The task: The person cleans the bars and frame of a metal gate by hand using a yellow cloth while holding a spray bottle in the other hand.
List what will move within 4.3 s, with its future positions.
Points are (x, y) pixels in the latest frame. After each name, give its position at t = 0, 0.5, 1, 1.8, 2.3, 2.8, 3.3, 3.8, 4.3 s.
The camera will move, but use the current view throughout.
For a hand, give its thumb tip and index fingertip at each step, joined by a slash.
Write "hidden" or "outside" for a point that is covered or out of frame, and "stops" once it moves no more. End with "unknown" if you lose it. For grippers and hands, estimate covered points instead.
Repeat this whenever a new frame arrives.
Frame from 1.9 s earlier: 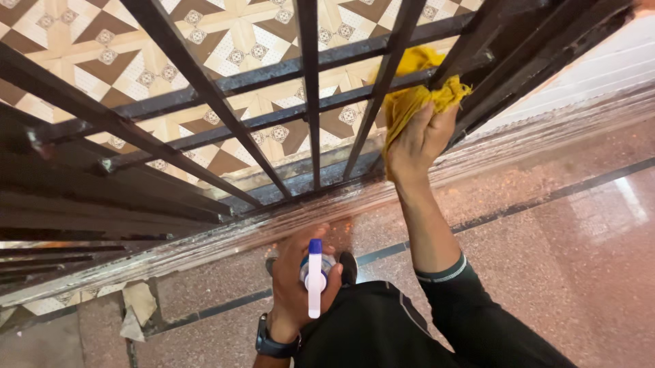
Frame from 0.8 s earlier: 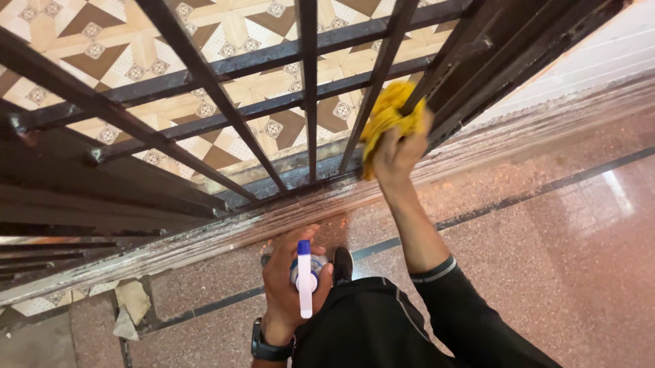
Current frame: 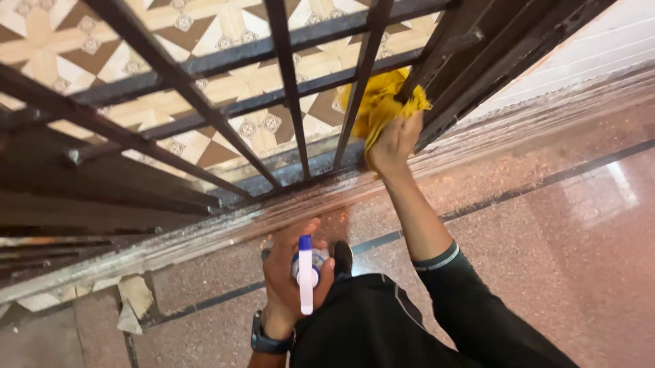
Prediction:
yellow cloth: (384, 105) (367, 127) (356, 138) (399, 137) (393, 136) (528, 10) (438, 97) (487, 32) (489, 12)
spray bottle with blue nozzle: (306, 270) (307, 273) (308, 272) (307, 274) (309, 274) (311, 278) (300, 281) (304, 279) (312, 282)
left hand: (329, 260)/(311, 225) (330, 263)/(313, 227) (331, 264)/(314, 229) (332, 266)/(315, 230) (333, 267)/(317, 231) (334, 269)/(318, 233) (322, 274)/(306, 239) (327, 274)/(311, 238) (333, 275)/(319, 240)
right hand: (400, 114)/(397, 95) (378, 128)/(378, 108) (362, 144)/(366, 125) (410, 135)/(413, 114) (399, 138)/(399, 124) (522, 22)/outside (429, 117)/(463, 81) (426, 83)/(462, 25) (429, 54)/outside

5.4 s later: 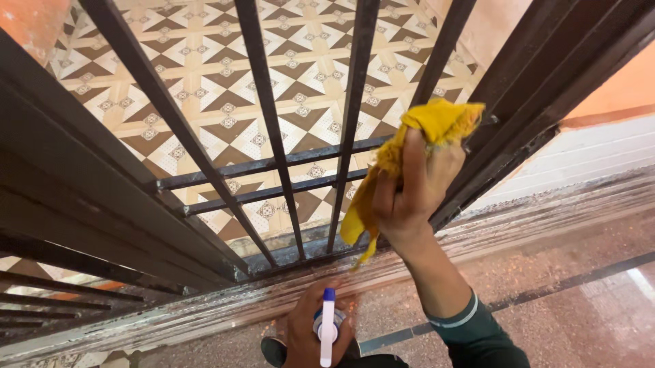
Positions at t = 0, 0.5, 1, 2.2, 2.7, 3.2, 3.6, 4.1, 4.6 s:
yellow cloth: (420, 133) (365, 143) (379, 143) (372, 135) (384, 113) (362, 75) (348, 171) (331, 209) (330, 223)
spray bottle with blue nozzle: (327, 325) (314, 321) (312, 321) (292, 330) (296, 334) (307, 332) (307, 330) (307, 334) (300, 328)
left hand: (348, 319)/(334, 281) (336, 311)/(321, 276) (330, 320)/(322, 281) (310, 336)/(312, 298) (313, 338)/(309, 298) (325, 335)/(312, 295) (324, 328)/(314, 291) (327, 330)/(320, 292) (320, 323)/(313, 286)
right hand: (398, 151)/(408, 111) (349, 171)/(354, 133) (349, 166)/(364, 130) (351, 156)/(361, 116) (362, 132)/(368, 97) (330, 108)/(349, 62) (334, 187)/(329, 170) (326, 216)/(324, 201) (324, 239)/(325, 213)

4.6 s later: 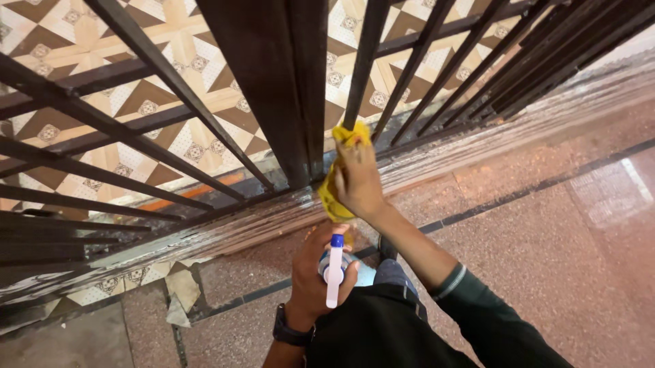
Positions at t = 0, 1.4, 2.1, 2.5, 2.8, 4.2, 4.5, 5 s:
yellow cloth: (346, 153) (357, 179) (353, 187) (358, 178) (353, 188) (419, 176) (407, 183) (393, 206)
spray bottle with blue nozzle: (334, 270) (359, 272) (342, 276) (352, 263) (386, 267) (439, 265) (428, 281) (424, 289)
left hand: (354, 262)/(342, 227) (377, 269)/(374, 231) (363, 271)/(355, 235) (373, 257)/(358, 223) (403, 256)/(390, 221) (448, 252)/(427, 221) (441, 265)/(417, 235) (437, 277)/(415, 244)
right hand: (341, 171)/(340, 142) (376, 178)/(388, 148) (415, 159)/(389, 162) (397, 161)/(394, 155) (390, 170)/(392, 162) (415, 199)/(419, 180) (409, 194)/(417, 159) (400, 211)/(392, 190)

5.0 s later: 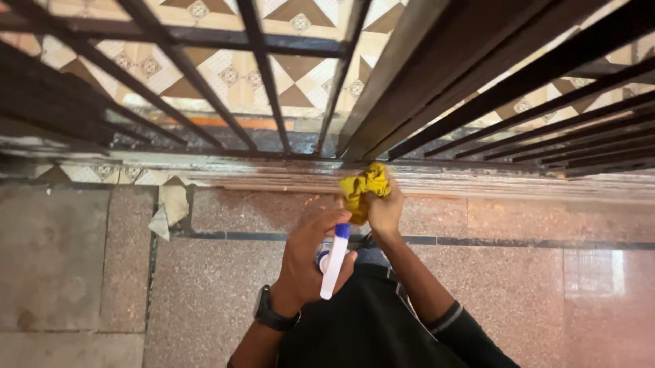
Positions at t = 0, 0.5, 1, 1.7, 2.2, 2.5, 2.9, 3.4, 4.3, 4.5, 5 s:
yellow cloth: (363, 188) (285, 143) (257, 152) (256, 161) (229, 138) (218, 132) (201, 139) (153, 136) (167, 136) (150, 170) (138, 180)
spray bottle with blue nozzle: (333, 260) (273, 271) (234, 280) (195, 258) (127, 201) (30, 179) (4, 183) outside outside outside outside
left hand: (352, 255)/(343, 215) (292, 258)/(269, 221) (257, 266)/(228, 233) (218, 244)/(188, 211) (157, 194)/(137, 153) (66, 180)/(49, 135) (40, 186)/(28, 139) (23, 184)/(3, 138) (19, 190)/outside (18, 192)/outside (15, 197)/outside
right hand: (367, 195)/(369, 173) (295, 165)/(290, 139) (263, 176)/(289, 148) (253, 176)/(268, 151) (224, 159)/(252, 129) (214, 144)/(231, 113) (199, 148)/(223, 125) (149, 145)/(160, 110) (155, 147)/(178, 127) (158, 179)/(163, 154) (141, 175)/(148, 169)

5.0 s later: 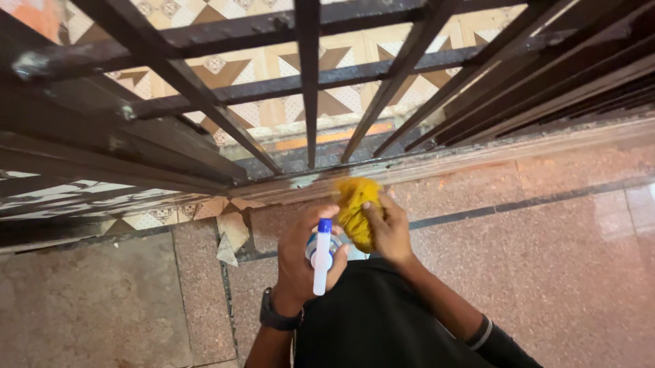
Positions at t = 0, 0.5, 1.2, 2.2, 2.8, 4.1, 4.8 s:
yellow cloth: (358, 208) (357, 165) (372, 161) (318, 175) (322, 171) (318, 151) (311, 171)
spray bottle with blue nozzle: (322, 254) (320, 257) (317, 260) (293, 263) (286, 273) (294, 269) (287, 280)
left hand: (344, 246)/(332, 211) (339, 248)/(328, 212) (338, 252)/(326, 216) (315, 254)/(299, 220) (309, 259)/(290, 227) (312, 260)/(294, 227) (305, 269)/(284, 235)
right hand: (364, 202)/(360, 195) (347, 170)/(344, 151) (357, 175)/(359, 142) (317, 184)/(319, 146) (313, 189)/(337, 149) (313, 171)/(314, 146) (302, 208)/(303, 172)

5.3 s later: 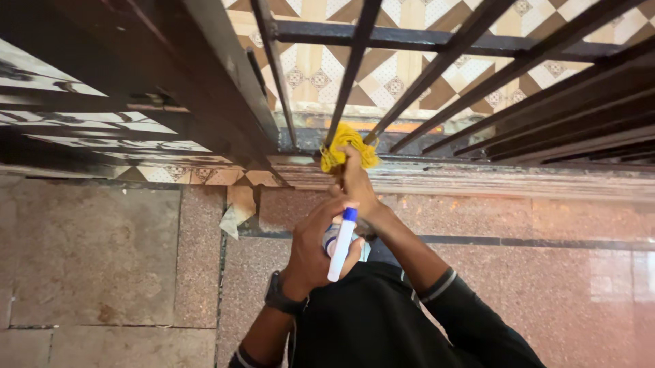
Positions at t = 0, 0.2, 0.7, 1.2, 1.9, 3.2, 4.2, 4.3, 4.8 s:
yellow cloth: (347, 149) (353, 150) (348, 167) (321, 142) (341, 145) (364, 158) (440, 147) (437, 147) (326, 154)
spray bottle with blue nozzle: (341, 242) (340, 247) (303, 241) (298, 231) (257, 221) (236, 230) (328, 253) (330, 254) (306, 250)
left hand: (358, 241)/(351, 203) (357, 241)/(350, 202) (325, 231)/(310, 195) (319, 217)/(301, 184) (281, 217)/(273, 179) (258, 231)/(261, 194) (351, 250)/(352, 214) (352, 252)/(351, 215) (330, 245)/(325, 207)
right hand: (336, 184)/(340, 148) (333, 184)/(344, 150) (335, 190)/(340, 178) (307, 175)/(318, 156) (314, 170)/(329, 154) (315, 179)/(330, 166) (422, 165)/(429, 157) (415, 168)/(426, 159) (329, 184)/(329, 167)

